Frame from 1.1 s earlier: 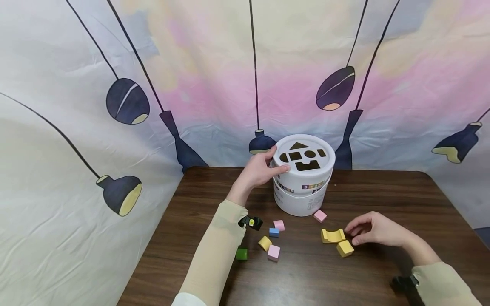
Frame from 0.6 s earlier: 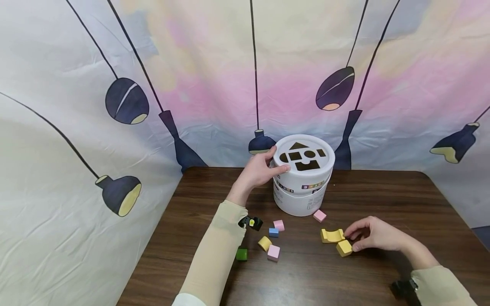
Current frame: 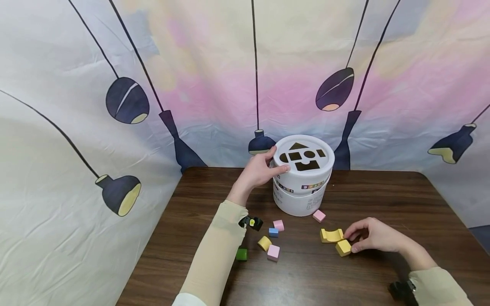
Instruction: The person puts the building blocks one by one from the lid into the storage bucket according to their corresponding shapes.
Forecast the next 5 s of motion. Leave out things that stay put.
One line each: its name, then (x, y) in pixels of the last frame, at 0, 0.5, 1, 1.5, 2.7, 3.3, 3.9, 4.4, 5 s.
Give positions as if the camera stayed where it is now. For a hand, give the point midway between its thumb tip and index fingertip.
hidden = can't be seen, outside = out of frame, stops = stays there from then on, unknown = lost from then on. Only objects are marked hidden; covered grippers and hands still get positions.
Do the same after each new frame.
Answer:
yellow cube block: (343, 247) (344, 247) (344, 248) (347, 246) (361, 215) (354, 189) (336, 170) (317, 156) (300, 152)
right hand: (343, 245) (343, 247) (343, 247) (345, 245) (362, 215) (356, 189) (337, 169) (317, 155) (300, 150)

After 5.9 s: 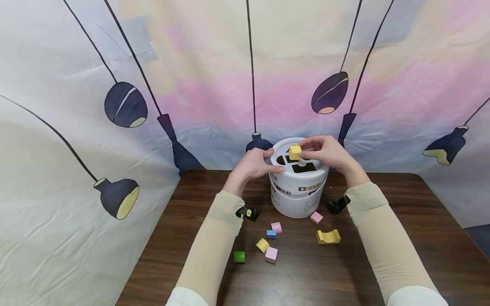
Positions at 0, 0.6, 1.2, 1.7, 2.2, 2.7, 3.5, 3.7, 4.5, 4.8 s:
right hand: (293, 151) (292, 152) (291, 155) (304, 146) (333, 153) (337, 178) (330, 216) (330, 221) (331, 235) (329, 236)

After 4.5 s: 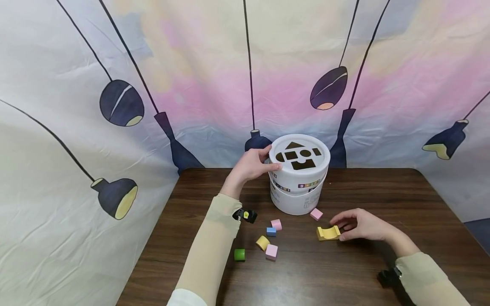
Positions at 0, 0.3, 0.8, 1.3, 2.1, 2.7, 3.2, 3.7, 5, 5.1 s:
yellow arch block: (328, 233) (328, 233) (328, 233) (328, 232) (329, 229) (328, 224) (332, 221) (336, 215) (342, 189) (340, 187)
right hand: (330, 232) (329, 233) (328, 233) (328, 232) (329, 230) (329, 226) (332, 221) (336, 213) (344, 186) (342, 183)

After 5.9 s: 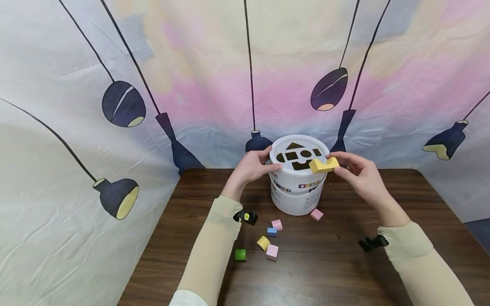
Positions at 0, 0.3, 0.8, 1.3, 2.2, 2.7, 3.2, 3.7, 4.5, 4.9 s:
yellow arch block: (324, 166) (316, 160) (308, 161) (307, 162) (304, 164) hidden hidden hidden hidden hidden
right hand: (327, 162) (318, 157) (310, 156) (308, 158) (306, 160) (307, 161) (306, 161) (307, 160) (332, 165) (324, 188)

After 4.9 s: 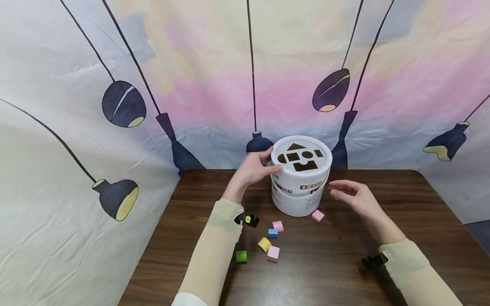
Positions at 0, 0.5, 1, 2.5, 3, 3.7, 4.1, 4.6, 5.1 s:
pink rectangular block: (318, 216) (318, 216) (318, 216) (317, 215) (318, 215) (319, 215) (322, 213) (328, 209) (333, 204)
right hand: (325, 189) (320, 208) (315, 216) (313, 219) (313, 220) (314, 218) (317, 216) (323, 211) (327, 205)

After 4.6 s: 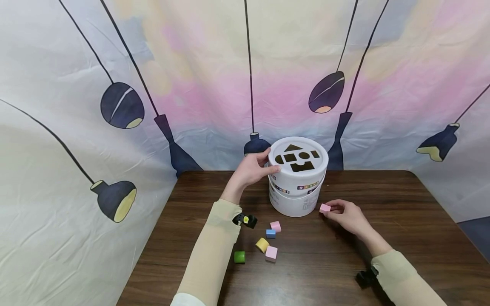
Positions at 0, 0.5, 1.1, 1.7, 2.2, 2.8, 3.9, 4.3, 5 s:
pink rectangular block: (325, 208) (329, 203) (336, 194) (346, 175) (346, 160) (337, 156) (327, 150) (320, 150) (318, 152)
right hand: (320, 211) (323, 205) (331, 192) (343, 173) (342, 158) (333, 153) (322, 148) (315, 148) (313, 149)

